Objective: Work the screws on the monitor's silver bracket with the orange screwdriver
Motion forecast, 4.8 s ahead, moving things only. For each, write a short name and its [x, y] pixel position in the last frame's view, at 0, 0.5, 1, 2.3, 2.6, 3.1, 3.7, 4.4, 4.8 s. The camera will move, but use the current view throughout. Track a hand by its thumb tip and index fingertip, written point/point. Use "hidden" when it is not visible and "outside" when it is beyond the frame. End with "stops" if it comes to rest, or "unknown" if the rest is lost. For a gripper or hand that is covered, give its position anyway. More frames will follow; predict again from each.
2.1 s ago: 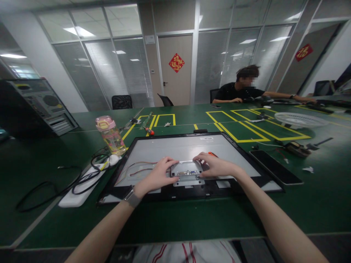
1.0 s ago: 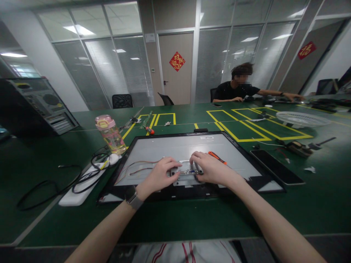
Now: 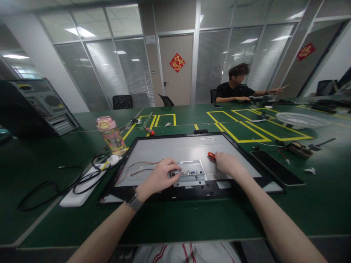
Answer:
orange and black screwdriver: [214, 158] [179, 160] [160, 157] [190, 155] [191, 156] [192, 158] [185, 159] [185, 160] [188, 160]
left hand: [179, 174]/[183, 171] [177, 161]/[181, 160] [151, 150]/[154, 152] [181, 147]/[178, 144] [183, 149]/[181, 145] [187, 153]/[186, 147] [189, 154]/[192, 142] [183, 149]/[189, 145] [184, 148]/[188, 145]
right hand: [210, 160]/[211, 160] [179, 166]/[177, 169] [199, 178]/[188, 162] [202, 181]/[196, 162] stops

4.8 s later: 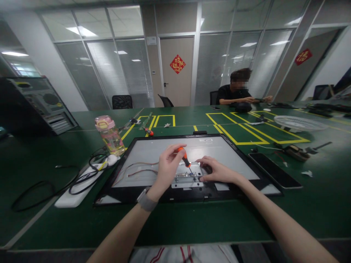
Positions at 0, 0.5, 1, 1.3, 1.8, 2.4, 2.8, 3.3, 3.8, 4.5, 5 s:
left hand: [183, 150]/[186, 146] [187, 147]/[190, 142] [181, 148]/[183, 142] [180, 148]/[186, 144] [184, 149]/[188, 145] [190, 155]/[189, 147] [188, 154]/[192, 150] [186, 152]/[192, 145] [190, 154]/[193, 150] [185, 151]/[190, 149] [186, 152]/[190, 148]

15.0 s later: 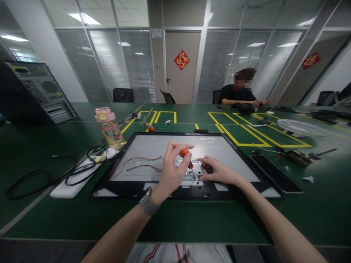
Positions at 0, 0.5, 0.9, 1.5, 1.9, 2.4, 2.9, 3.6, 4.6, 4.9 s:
left hand: [188, 154]/[193, 146] [186, 152]/[194, 149] [185, 152]/[192, 148] [191, 154]/[188, 151] [187, 151]/[190, 150] [185, 149]/[190, 149] [182, 149]/[191, 143] [183, 149]/[190, 148] [190, 152]/[190, 149] [185, 151]/[191, 146]

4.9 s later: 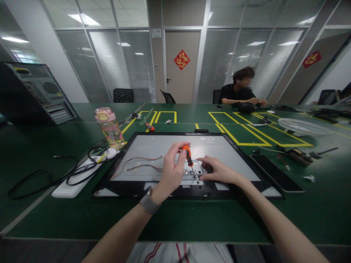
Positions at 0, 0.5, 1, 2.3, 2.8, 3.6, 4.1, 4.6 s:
left hand: [185, 150]/[191, 145] [185, 150]/[193, 146] [185, 151]/[193, 144] [189, 153]/[197, 147] [191, 154]/[194, 145] [191, 154]/[194, 148] [193, 155]/[189, 151] [188, 152]/[192, 144]

